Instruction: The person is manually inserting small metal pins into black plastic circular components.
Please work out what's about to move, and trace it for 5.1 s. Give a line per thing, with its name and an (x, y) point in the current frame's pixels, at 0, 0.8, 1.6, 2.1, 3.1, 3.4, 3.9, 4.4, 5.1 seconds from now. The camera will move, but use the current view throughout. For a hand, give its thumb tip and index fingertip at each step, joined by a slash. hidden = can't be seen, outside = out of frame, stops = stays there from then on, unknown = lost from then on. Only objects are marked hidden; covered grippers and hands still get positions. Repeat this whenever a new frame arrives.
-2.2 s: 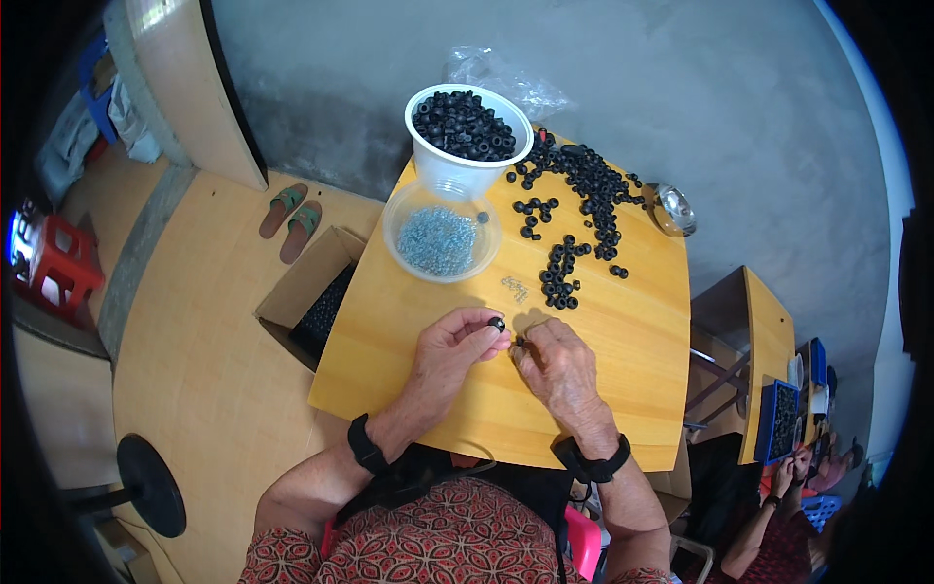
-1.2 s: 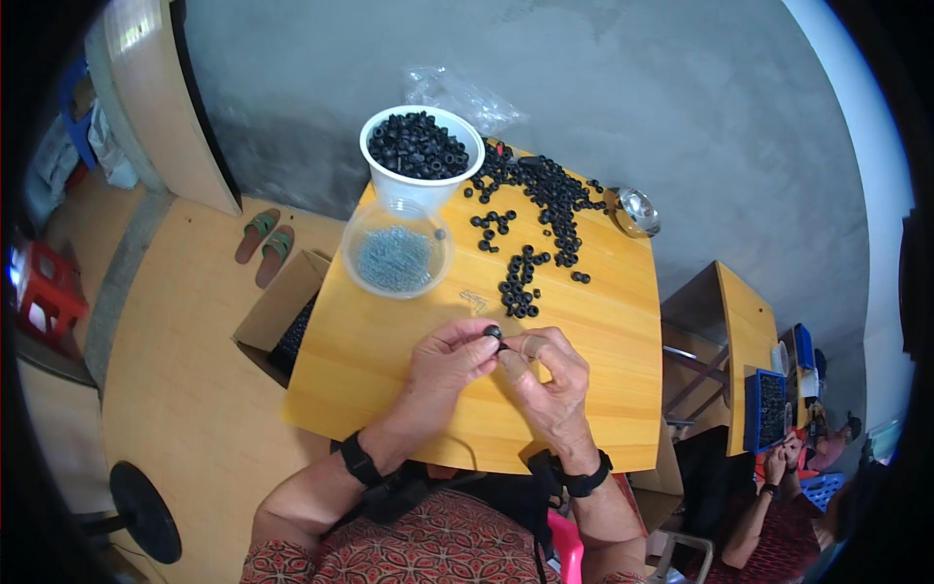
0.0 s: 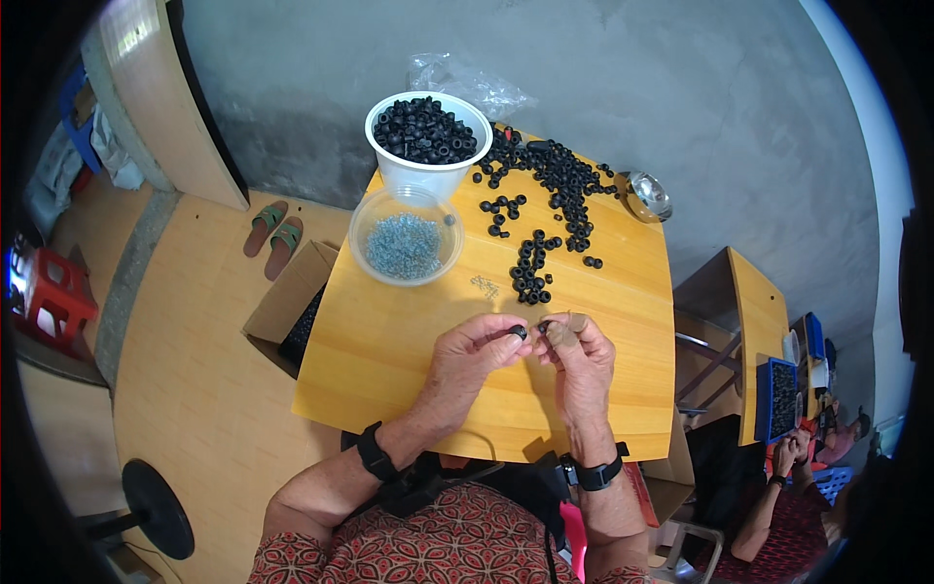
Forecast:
small black plastic insert: (544, 327) (531, 338) (541, 336) (532, 338) (527, 347) (529, 342) (532, 340) hidden hidden
left hand: (514, 340)/(522, 325) (518, 347)/(519, 329) (519, 343)/(525, 327) (522, 348)/(528, 334) (521, 358)/(525, 341) (519, 351)/(523, 338) (521, 351)/(527, 337) (519, 356)/(524, 346) (516, 347)/(523, 343)
right hand: (548, 327)/(545, 323) (531, 351)/(539, 340) (544, 346)/(549, 334) (544, 347)/(542, 337) (547, 363)/(538, 350) (541, 349)/(540, 347) (547, 345)/(546, 341) (535, 361)/(539, 351) (521, 362)/(537, 350)

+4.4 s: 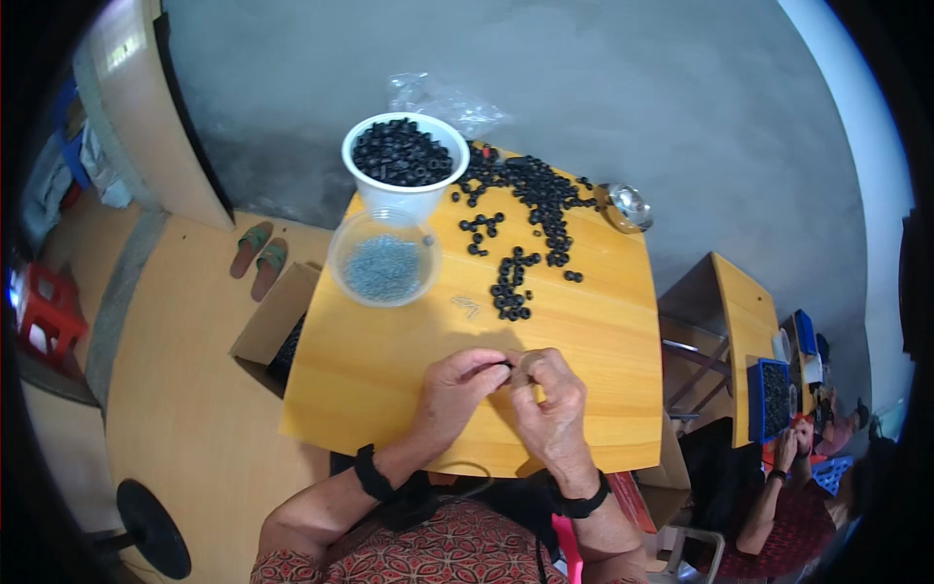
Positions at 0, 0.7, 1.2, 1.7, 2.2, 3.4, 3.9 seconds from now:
black plastic ring: (505, 365) (501, 360) (507, 362) (463, 343) hidden hidden hidden
black plastic ring: hidden hidden hidden hidden hidden (484, 371) (461, 360)
left hand: (499, 372)/(503, 362) (495, 364)/(502, 359) (505, 369)/(513, 373) (463, 356)/(469, 345) (268, 308)/(256, 286) (472, 374)/(480, 363) (457, 371)/(460, 355)
right hand: (514, 377)/(517, 367) (500, 378)/(515, 365) (509, 378)/(524, 372) (489, 370)/(497, 356) (569, 300)/(570, 294) (493, 383)/(493, 370) (477, 354)/(483, 352)

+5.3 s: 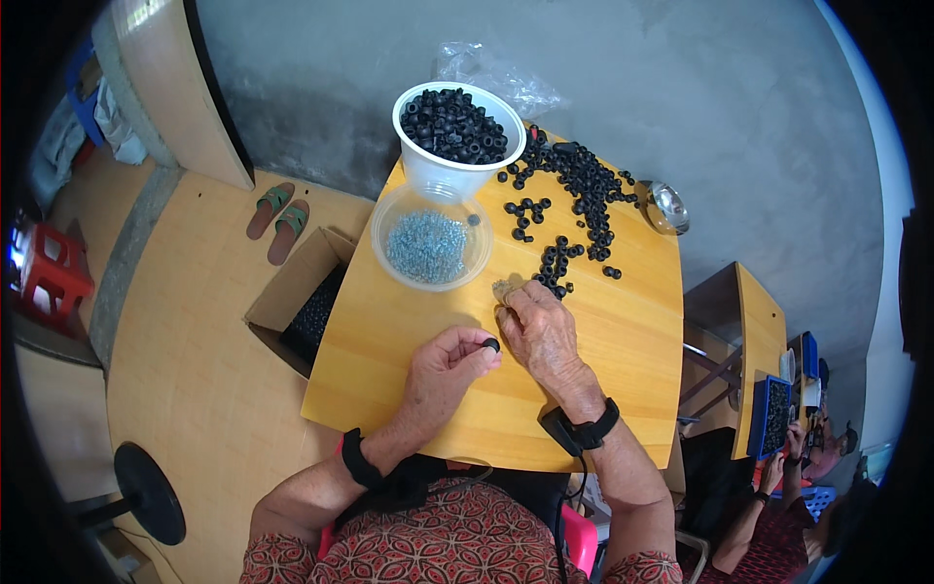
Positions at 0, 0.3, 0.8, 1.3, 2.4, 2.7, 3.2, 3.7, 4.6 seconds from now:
black plastic ring: (490, 345) (492, 344) (497, 348) (489, 351) (493, 350) (492, 348) (528, 350) (546, 366) (544, 373)
small metal pin: hidden (514, 314) (507, 349) hidden hidden hidden hidden hidden hidden
small black plastic insert: (569, 286) (569, 286) (569, 286) (569, 286) (570, 282) (568, 296) (551, 354) (570, 365) (554, 374)
left hand: (487, 352)/(489, 340) (486, 350)/(490, 337) (492, 355)/(498, 342) (487, 359)/(493, 345) (489, 357)/(493, 344) (486, 353)/(491, 342) (521, 356)/(526, 341) (541, 370)/(548, 360) (538, 381)/(546, 368)
right hand: (507, 312)/(507, 297) (523, 329)/(517, 311) (512, 357)/(511, 347) (553, 367)/(558, 349) (569, 287)/(574, 279) (567, 301)/(569, 299) (549, 360)/(558, 362) (568, 371)/(571, 359) (559, 384)/(564, 381)

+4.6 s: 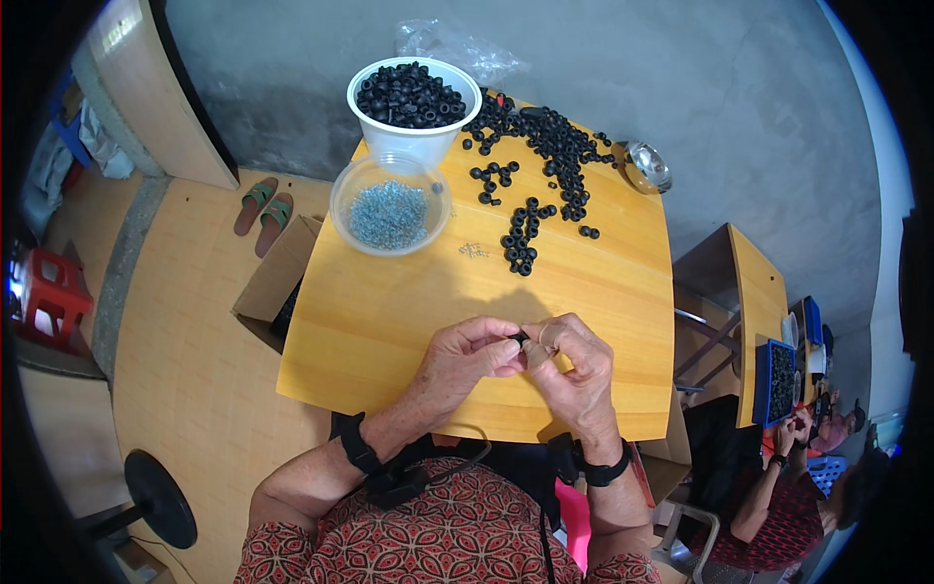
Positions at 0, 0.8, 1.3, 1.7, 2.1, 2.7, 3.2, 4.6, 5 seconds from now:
black plastic ring: (518, 337) (519, 342) (521, 349) (509, 350) (264, 258) hidden hidden hidden hidden
black plastic ring: hidden hidden hidden hidden hidden hidden (498, 320) (463, 317) (457, 305)
left hand: (512, 346)/(521, 333) (513, 346)/(522, 341) (513, 350)/(524, 350) (502, 349)/(514, 349) (257, 266)/(269, 258) (296, 272)/(303, 256) (492, 329)/(502, 316) (464, 325)/(463, 316) (459, 314)/(458, 302)
right hand: (534, 348)/(538, 345) (522, 358)/(534, 345) (521, 357)/(535, 351) (507, 363)/(522, 359) (560, 284)/(564, 262) (536, 264)/(537, 256) (506, 343)/(508, 328) (497, 274)/(498, 264) (502, 271)/(503, 270)

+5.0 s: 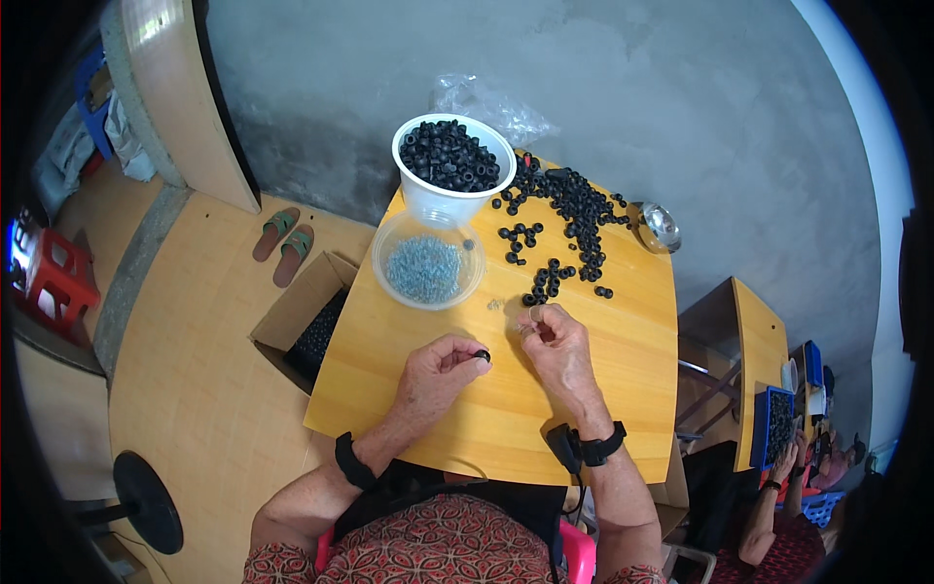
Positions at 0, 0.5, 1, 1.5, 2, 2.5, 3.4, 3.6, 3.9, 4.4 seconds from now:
black plastic ring: (482, 356) (478, 356) (481, 360) (536, 380) (527, 386) (525, 384) (499, 371) stops
small metal pin: hidden hidden hidden (557, 365) (537, 386) (533, 390) hidden hidden hidden hidden
left hand: (483, 365)/(483, 353) (480, 366)/(479, 352) (482, 368)/(482, 358) (533, 388)/(533, 378) (526, 394)/(531, 382) (520, 393)/(525, 381) (494, 378)/(498, 366) (498, 379)/(499, 368) (504, 382)/(502, 370) (504, 385)/(503, 373)
right hand: (524, 327)/(524, 325) (527, 358)/(528, 345) (530, 343)/(529, 329) (566, 366)/(563, 358) (545, 392)/(546, 386) (539, 398)/(544, 383) (593, 259)/(588, 248) (574, 246)/(573, 242) (594, 259)/(591, 255) (570, 249)/(569, 242)

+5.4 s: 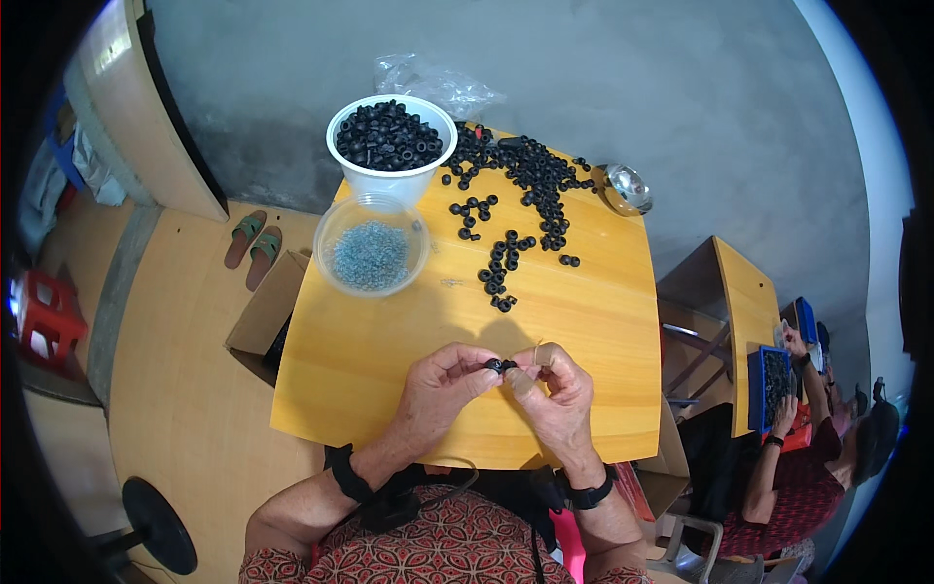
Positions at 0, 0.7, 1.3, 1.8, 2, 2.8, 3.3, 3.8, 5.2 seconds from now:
black plastic ring: (493, 365) (503, 373) (505, 378) (509, 377) (507, 382) (499, 385) (501, 387) (496, 376) hidden
black plastic ring: (574, 261) (574, 261) (574, 261) (574, 261) (574, 261) (574, 261) (574, 261) (574, 261) (585, 278)
left hand: (493, 377)/(494, 359) (499, 382)/(507, 363) (500, 389)/(505, 374) (503, 387)/(510, 380) (500, 379)/(509, 375) (495, 393)/(502, 391) (500, 393)/(499, 413) (492, 390)/(490, 401) (438, 383)/(451, 377)
right hand: (512, 375)/(518, 371) (518, 378)/(531, 377) (511, 397)/(516, 376) (504, 397)/(517, 373) (506, 396)/(519, 376) (499, 396)/(512, 393) (500, 397)/(518, 397) (485, 394)/(505, 391) (582, 280)/(583, 268)

